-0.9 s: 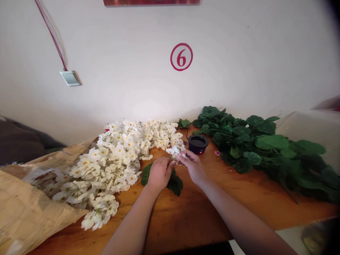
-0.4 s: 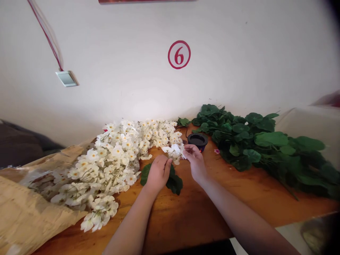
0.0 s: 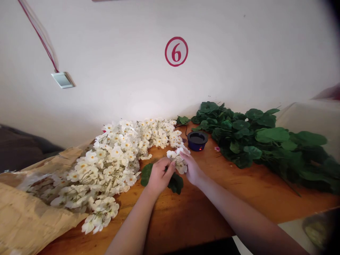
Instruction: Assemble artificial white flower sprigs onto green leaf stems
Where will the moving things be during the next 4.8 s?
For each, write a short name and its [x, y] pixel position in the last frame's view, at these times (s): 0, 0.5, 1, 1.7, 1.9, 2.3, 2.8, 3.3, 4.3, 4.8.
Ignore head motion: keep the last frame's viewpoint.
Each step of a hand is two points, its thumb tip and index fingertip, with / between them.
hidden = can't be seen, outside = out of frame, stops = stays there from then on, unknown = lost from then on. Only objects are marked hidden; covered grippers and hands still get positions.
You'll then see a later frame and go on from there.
small white flower sprig: [177, 160] [177, 167] [173, 169] [174, 173] [174, 176] [175, 176] [175, 173] [174, 166] [178, 169] [175, 170]
left hand: [174, 163]/[174, 171] [180, 166]/[177, 150] [168, 161]/[176, 153] [168, 160]/[182, 157] [170, 160]/[183, 158] [170, 161]/[183, 157] [168, 159]/[179, 153] [167, 160]/[173, 152] [179, 166]/[181, 157] [175, 164]/[180, 167]
right hand: [180, 152]/[178, 151] [175, 155]/[173, 157] [171, 163]/[170, 162] [170, 165]/[169, 164] [170, 168]/[165, 166] [175, 175]/[171, 175] [177, 170]/[171, 170] [176, 155]/[171, 158] [176, 160]/[174, 164] [180, 159]/[171, 161]

